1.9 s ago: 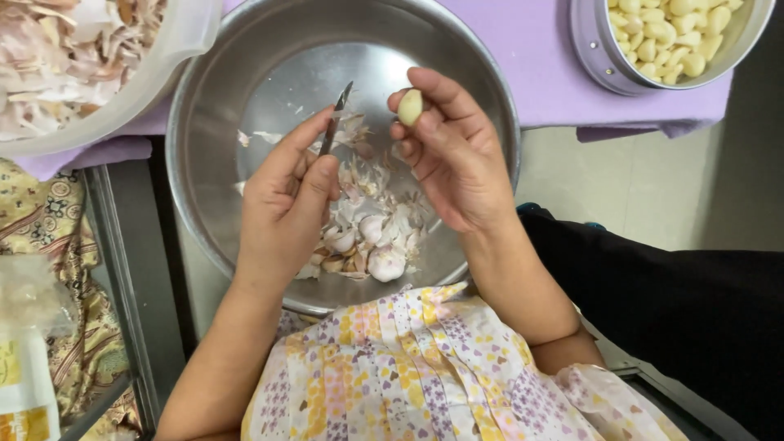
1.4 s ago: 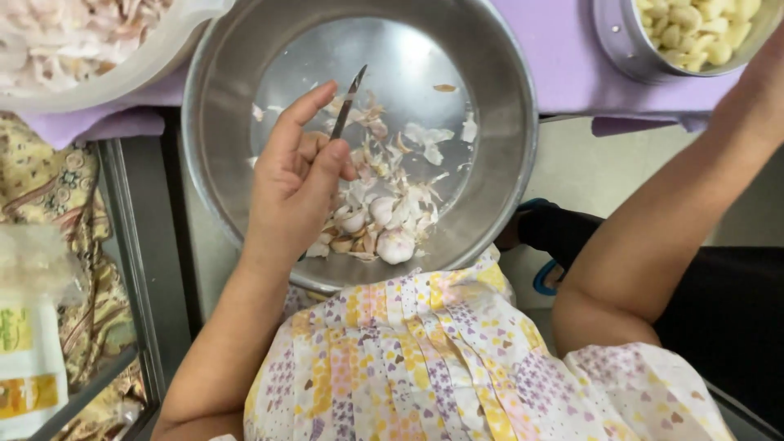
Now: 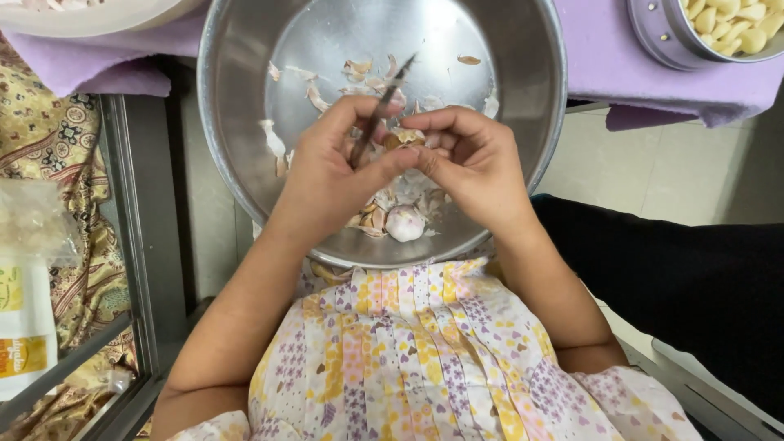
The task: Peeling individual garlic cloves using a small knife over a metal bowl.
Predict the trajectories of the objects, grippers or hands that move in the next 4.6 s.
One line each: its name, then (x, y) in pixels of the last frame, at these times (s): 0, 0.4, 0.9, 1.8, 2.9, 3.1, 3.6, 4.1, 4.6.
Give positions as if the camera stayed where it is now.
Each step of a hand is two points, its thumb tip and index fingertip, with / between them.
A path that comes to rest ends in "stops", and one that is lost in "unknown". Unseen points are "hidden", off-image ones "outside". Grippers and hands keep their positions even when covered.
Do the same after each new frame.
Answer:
small knife with green handle: (369, 126) (391, 134) (354, 102) (409, 131) (404, 134) (404, 133) (416, 124) (361, 126) (411, 146)
small brownish garlic clove: (408, 138) (415, 142) (423, 120) (437, 108) (434, 100) (435, 105) (439, 104) (461, 89) (436, 110)
brownish garlic fragment: (392, 142) (399, 143) (370, 108) hidden hidden hidden hidden hidden hidden
left hand: (411, 150)/(395, 114) (413, 150)/(395, 145) (372, 116)/(364, 80) (411, 147)/(427, 96) (406, 147)/(419, 80) (405, 149)/(423, 91) (409, 138)/(426, 88) (364, 129)/(368, 68) (411, 164)/(425, 98)
right hand: (408, 154)/(408, 125) (411, 161)/(416, 135) (417, 137)/(421, 108) (432, 117)/(451, 112) (432, 117)/(443, 82) (433, 117)/(444, 97) (433, 116)/(450, 90) (459, 104)/(466, 69) (433, 126)/(452, 100)

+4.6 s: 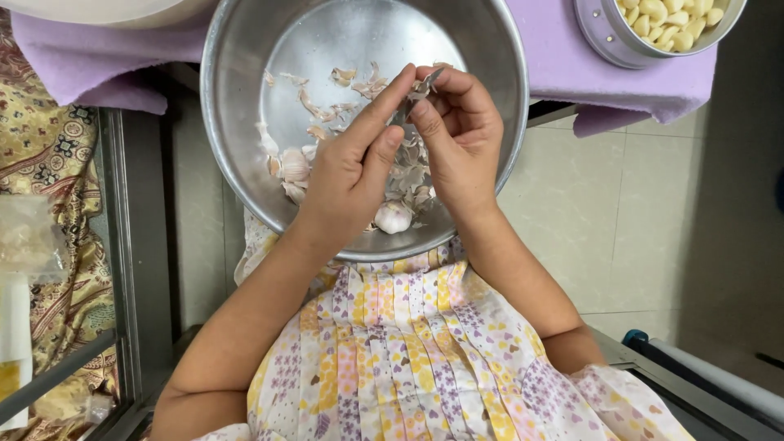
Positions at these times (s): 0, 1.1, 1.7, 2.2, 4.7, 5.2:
small knife with green handle: (399, 118) (391, 120) (377, 127) (377, 129) (337, 119) (302, 116)
small brownish garlic clove: (419, 91) (407, 95) (402, 94) (416, 90) hidden hidden
small partial garlic bulb: hidden hidden hidden hidden (357, 189) (366, 158)
left hand: (399, 133)/(410, 74) (388, 138)/(396, 77) (374, 125)/(386, 79) (374, 130)/(377, 76) (340, 111)/(336, 64) (305, 101)/(308, 63)
right hand: (417, 104)/(432, 82) (411, 108)/(417, 83) (409, 106)/(409, 83) (418, 98)/(411, 80) (508, 58)/(518, 26) (356, 206)/(344, 194)

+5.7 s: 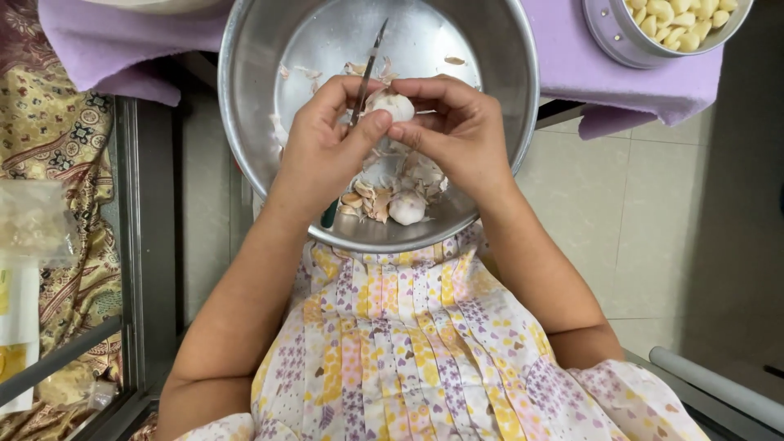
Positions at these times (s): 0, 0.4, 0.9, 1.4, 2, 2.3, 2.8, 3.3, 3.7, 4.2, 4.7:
small knife with green handle: (358, 108) (367, 95) (382, 78) (368, 72) (365, 72) (374, 89) (389, 92) (386, 94) (391, 102) (386, 106) (378, 96)
small partial garlic bulb: (392, 108) (397, 98) (403, 88) (413, 79) (413, 69) (412, 82) (403, 99) (399, 97) (399, 107) (399, 102) (409, 89)
left hand: (387, 115)/(383, 90) (399, 104)/(389, 92) (399, 85)/(395, 92) (392, 84)/(391, 76) (396, 87)/(390, 64) (401, 98)/(397, 78) (399, 112)/(400, 87) (395, 112)/(396, 94) (398, 120)/(393, 106) (395, 117)/(395, 113) (399, 105)/(400, 69)
right hand: (390, 129)/(397, 86) (396, 114)/(402, 77) (398, 104)/(402, 70) (409, 99)/(413, 64) (422, 97)/(423, 83) (416, 97)/(421, 68) (406, 101)/(409, 88) (400, 102)/(408, 92) (398, 109)/(410, 108) (397, 108)/(409, 112) (420, 85)/(419, 77)

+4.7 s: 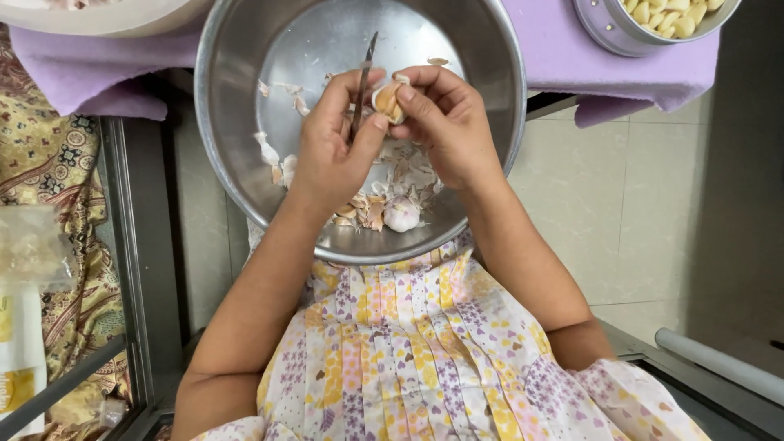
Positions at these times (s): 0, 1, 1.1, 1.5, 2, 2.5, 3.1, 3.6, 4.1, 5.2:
small knife with green handle: (359, 108) (411, 107) (410, 101) (352, 76) (402, 121) (404, 109) (395, 104) (331, 55) (392, 128) (390, 119)
small partial garlic bulb: (390, 100) (425, 70) (425, 70) (399, 96) (416, 83) (422, 81) (419, 87) (396, 117) (404, 94) (406, 92)
left hand: (381, 116)/(380, 79) (401, 125)/(414, 71) (398, 121)/(414, 69) (362, 86)/(356, 34) (400, 134)/(394, 69) (389, 129)/(405, 80) (391, 123)/(402, 73) (333, 75)/(334, 18) (391, 137)/(377, 67) (386, 138)/(387, 73)
right hand: (402, 92)/(401, 84) (430, 84)/(417, 57) (430, 83)/(418, 58) (413, 93)/(396, 71) (426, 94)/(412, 64) (422, 98)/(410, 70) (427, 94)/(412, 67) (404, 120)/(392, 75) (418, 100)/(414, 72) (413, 101)/(410, 77)

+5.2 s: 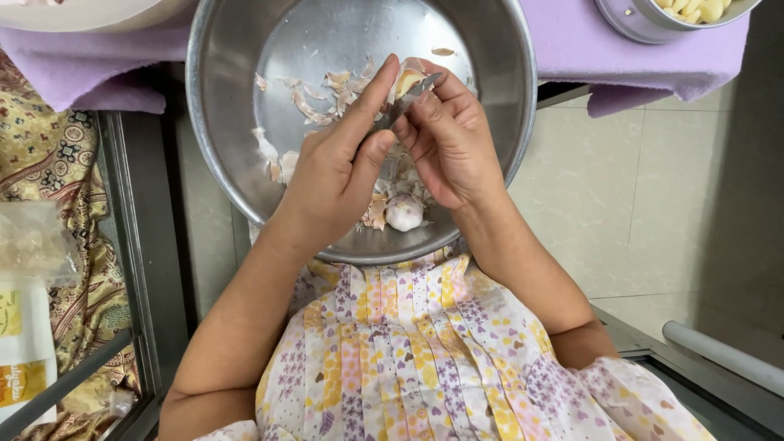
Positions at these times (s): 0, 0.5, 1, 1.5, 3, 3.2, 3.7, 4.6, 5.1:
small knife with green handle: (391, 114) (365, 103) (387, 117) (368, 103) (374, 123) (364, 125) (359, 129) (390, 130) (350, 93)
small partial garlic bulb: (409, 82) (407, 91) (407, 86) (405, 94) (393, 95) (393, 95) (394, 89) (403, 94) (371, 71)
left hand: (387, 134)/(388, 64) (369, 119)/(379, 63) (384, 137)/(390, 69) (371, 122)/(377, 63) (368, 134)/(378, 69) (363, 135)/(381, 71) (370, 133)/(383, 72) (366, 179)/(383, 78) (345, 128)/(344, 51)
right hand: (417, 92)/(414, 65) (417, 93)/(408, 67) (415, 97)/(408, 68) (416, 99)/(408, 64) (388, 118)/(396, 63) (393, 119)/(402, 58) (396, 113)/(397, 50) (422, 116)/(394, 63) (402, 110)/(399, 61)

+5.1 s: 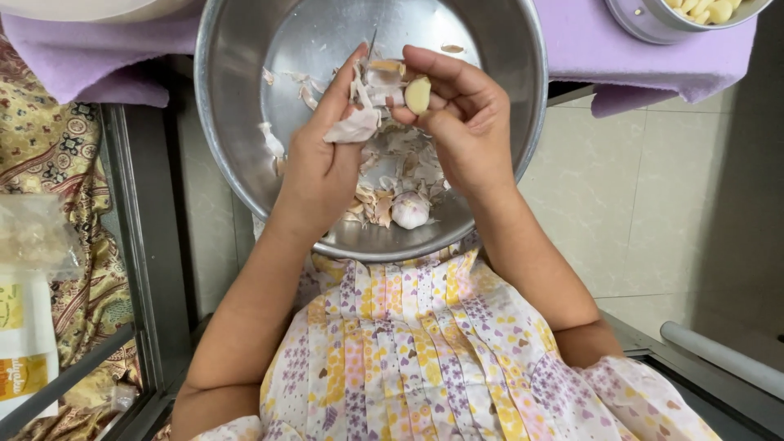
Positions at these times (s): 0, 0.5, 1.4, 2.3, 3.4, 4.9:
small knife with green handle: (360, 92) (362, 97) (390, 118) (327, 101) (308, 105) (394, 123)
plump pale garlic clove: (418, 94) (414, 84) (416, 89) (460, 64) hidden hidden
slim unpeeled garlic clove: hidden hidden hidden (363, 126) hidden (409, 83)
left hand: (354, 126)/(356, 50) (353, 129)/(352, 49) (391, 135)/(398, 70) (332, 105)/(323, 43) (311, 104)/(311, 57) (384, 149)/(389, 90)
right hand: (411, 109)/(410, 60) (408, 102)/(420, 54) (406, 106)/(423, 52) (468, 74)/(474, 30) (364, 141)/(354, 129) (420, 101)/(396, 59)

